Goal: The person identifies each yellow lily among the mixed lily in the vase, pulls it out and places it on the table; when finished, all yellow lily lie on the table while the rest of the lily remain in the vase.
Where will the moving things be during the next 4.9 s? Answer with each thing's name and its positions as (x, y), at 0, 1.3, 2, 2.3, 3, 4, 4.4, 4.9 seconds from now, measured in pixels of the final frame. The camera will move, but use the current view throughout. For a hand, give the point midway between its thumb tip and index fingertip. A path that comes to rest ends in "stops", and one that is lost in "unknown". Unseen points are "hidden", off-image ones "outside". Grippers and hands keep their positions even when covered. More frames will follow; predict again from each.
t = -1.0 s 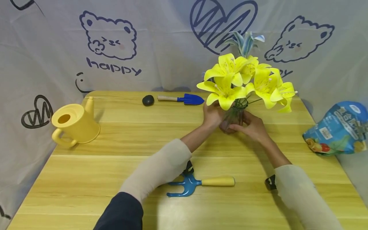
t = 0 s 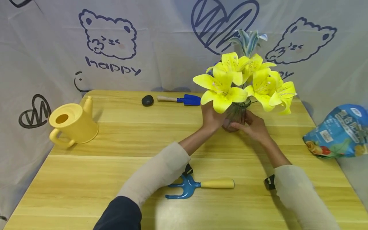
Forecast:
yellow lily: (221, 92) (158, 79) (129, 112) (129, 118) stops
yellow lily: (229, 65) (229, 65) (229, 65) (229, 65) (229, 65) (229, 65) (228, 74) (229, 71)
left hand: (223, 95) (172, 103) (129, 127) (128, 133) (126, 134) (223, 100) (232, 96) (233, 93)

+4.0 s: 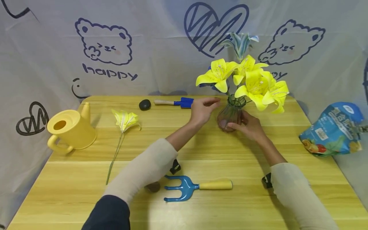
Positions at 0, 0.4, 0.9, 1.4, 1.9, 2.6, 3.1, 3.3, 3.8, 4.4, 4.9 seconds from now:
yellow lily: (218, 75) (218, 75) (219, 73) (213, 69) (181, 53) (153, 110) (154, 115) (152, 114) (154, 115) (148, 114) (148, 114)
left hand: (218, 101) (227, 97) (227, 95) (224, 91) (202, 86) (148, 134) (147, 137) (146, 139) (145, 139) (143, 137) (202, 108)

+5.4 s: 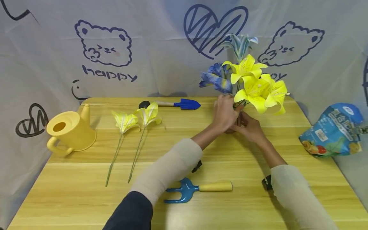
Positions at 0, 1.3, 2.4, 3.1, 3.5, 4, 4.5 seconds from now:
yellow lily: (255, 93) (249, 94) (248, 90) (237, 79) (206, 71) (175, 116) (173, 121)
left hand: (237, 106) (233, 101) (232, 97) (221, 97) (200, 92) (165, 130) (167, 132)

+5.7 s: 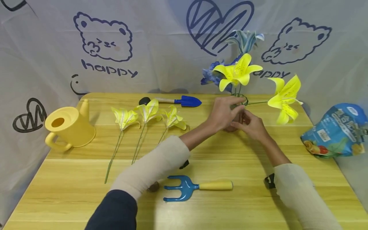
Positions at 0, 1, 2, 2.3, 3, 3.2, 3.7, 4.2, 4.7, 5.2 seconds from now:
yellow lily: (284, 100) (300, 91) (205, 122) (199, 122) stops
yellow lily: (237, 73) (237, 73) (237, 73) (237, 73) (237, 73) (237, 73) (237, 73) (239, 72) (225, 61) (228, 113)
glass vase: (236, 118) hidden (240, 112) (243, 111) stops
left hand: (240, 105) (251, 97) (185, 136) (180, 139) (180, 135) (197, 121) (237, 95) (240, 89) (231, 84) (211, 130)
right hand: (231, 115) (233, 115) (238, 114) stops

